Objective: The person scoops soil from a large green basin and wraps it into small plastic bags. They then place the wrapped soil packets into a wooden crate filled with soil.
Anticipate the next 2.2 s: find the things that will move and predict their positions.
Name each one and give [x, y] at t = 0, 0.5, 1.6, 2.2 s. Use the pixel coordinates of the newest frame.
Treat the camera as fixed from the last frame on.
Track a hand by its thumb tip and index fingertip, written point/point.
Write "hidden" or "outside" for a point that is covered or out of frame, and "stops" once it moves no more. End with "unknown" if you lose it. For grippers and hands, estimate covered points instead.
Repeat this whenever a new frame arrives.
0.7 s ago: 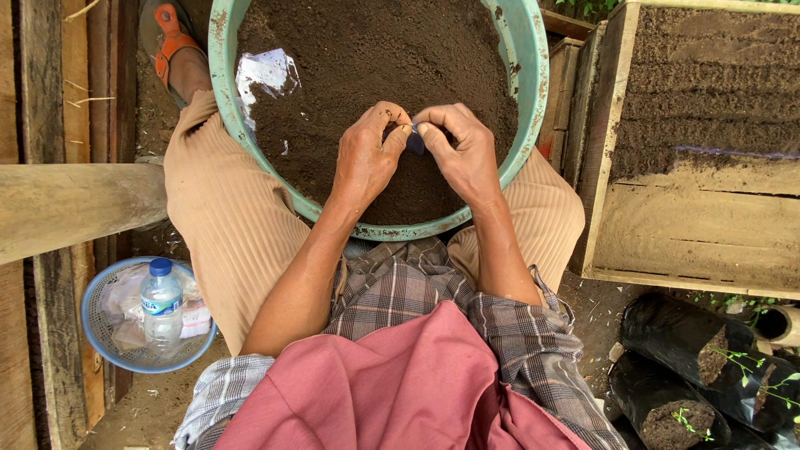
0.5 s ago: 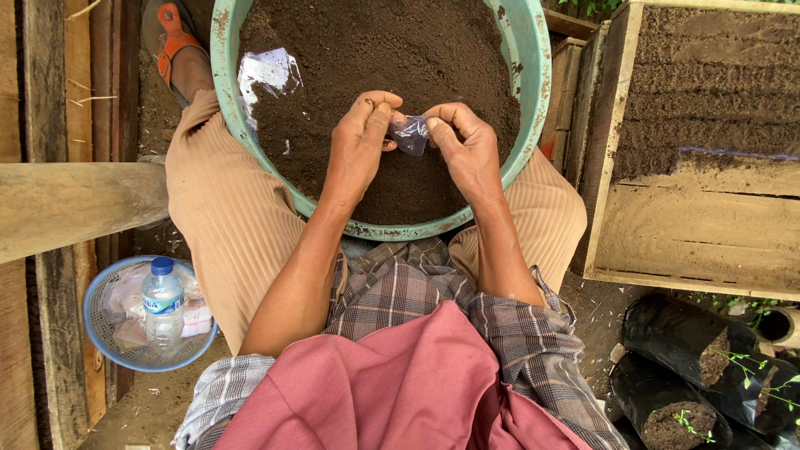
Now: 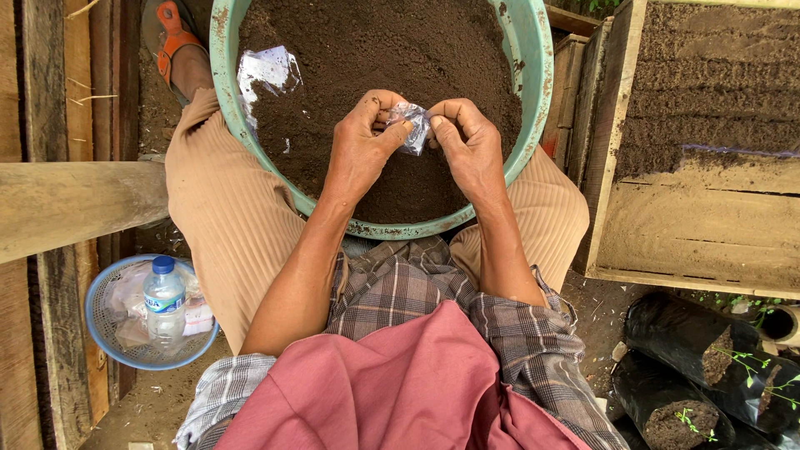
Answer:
left hand: [409, 123]/[408, 105] [397, 114]/[399, 104] [407, 131]/[410, 125] [413, 136]/[413, 129]
right hand: [438, 115]/[430, 113] [443, 115]/[434, 113] [432, 121]/[418, 112] [427, 132]/[420, 131]

